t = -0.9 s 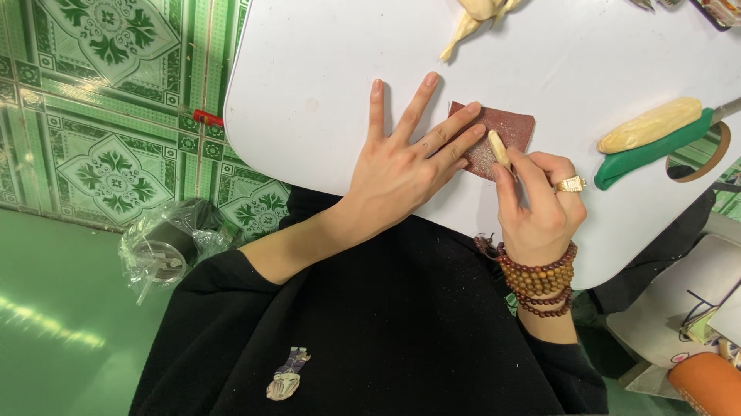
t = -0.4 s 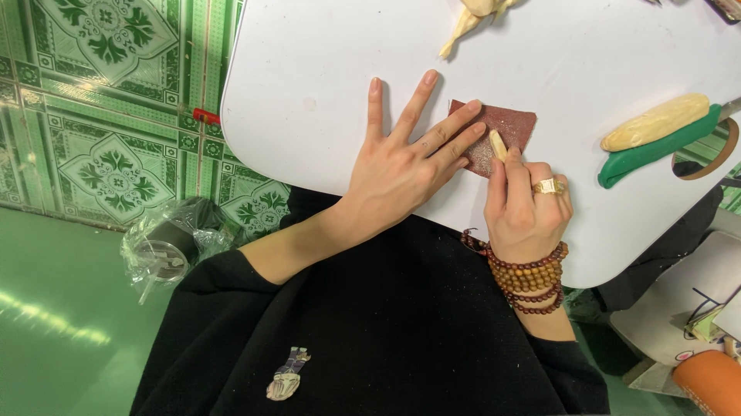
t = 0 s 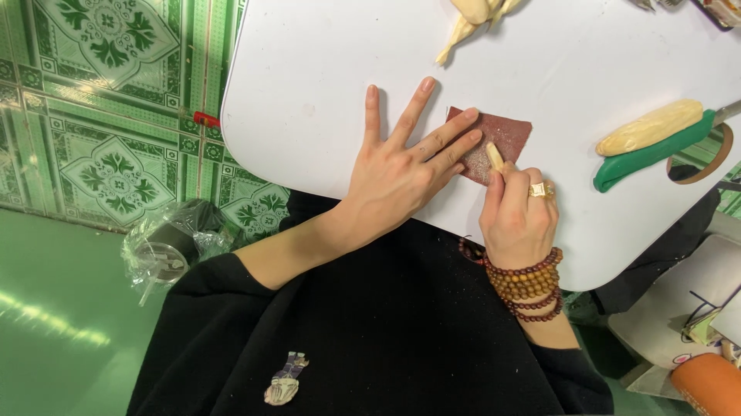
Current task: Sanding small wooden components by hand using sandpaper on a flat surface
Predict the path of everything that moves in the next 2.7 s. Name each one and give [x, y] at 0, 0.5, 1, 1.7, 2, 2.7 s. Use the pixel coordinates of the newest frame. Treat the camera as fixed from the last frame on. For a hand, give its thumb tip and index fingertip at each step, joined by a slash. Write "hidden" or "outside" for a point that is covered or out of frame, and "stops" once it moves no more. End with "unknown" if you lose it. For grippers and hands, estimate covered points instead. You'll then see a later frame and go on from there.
small pale wooden piece: [496, 158] [494, 155] [492, 155] [493, 171] [491, 143] [496, 171]
left hand: [465, 160]/[484, 126] [465, 163]/[487, 125] [465, 161]/[480, 105] [467, 157]/[470, 98] stops
right hand: [498, 171]/[506, 166] [498, 171]/[502, 170] [498, 167]/[501, 167] [496, 183]/[499, 191] [499, 154]/[500, 173] [502, 182]/[503, 189]

